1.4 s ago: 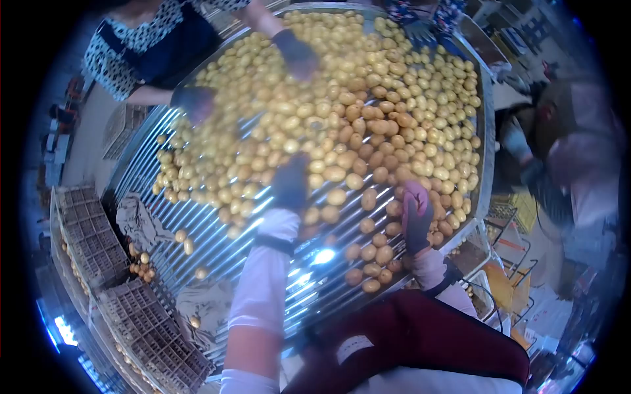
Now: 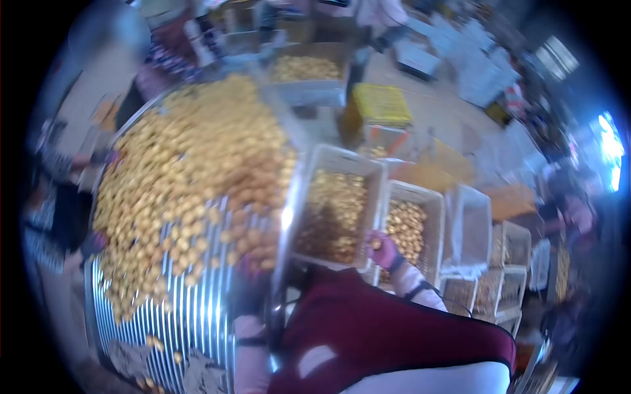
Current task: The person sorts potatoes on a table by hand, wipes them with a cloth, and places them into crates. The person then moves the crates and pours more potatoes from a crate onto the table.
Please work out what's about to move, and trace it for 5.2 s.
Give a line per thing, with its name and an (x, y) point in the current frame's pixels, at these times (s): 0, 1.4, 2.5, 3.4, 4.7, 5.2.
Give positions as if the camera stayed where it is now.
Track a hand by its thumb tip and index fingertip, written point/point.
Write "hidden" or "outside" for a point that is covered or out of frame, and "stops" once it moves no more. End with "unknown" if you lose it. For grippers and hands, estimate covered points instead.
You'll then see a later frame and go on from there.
beige plastic crate: outside outside outside outside (156, 380) (159, 373)
grey wiping cloth: (207, 376) (207, 376) (195, 324) (203, 302) stops
left hand: (261, 271)/(250, 254) (170, 263)/(150, 272) (225, 296)/(220, 296) outside (181, 372)/(164, 375) outside
right hand: (377, 235)/(369, 233) (192, 222)/(180, 195) (196, 277)/(178, 257) outside (128, 324)/(122, 320) (151, 329)/(147, 317)

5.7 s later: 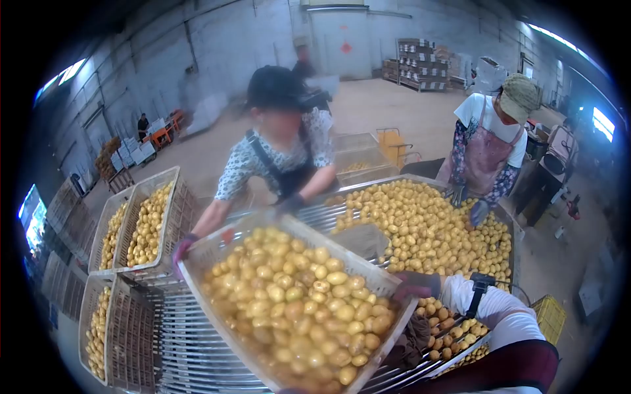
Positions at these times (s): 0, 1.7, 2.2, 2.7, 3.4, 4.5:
beige plastic crate: hidden (421, 234) (435, 229) (436, 187) (436, 187) hidden

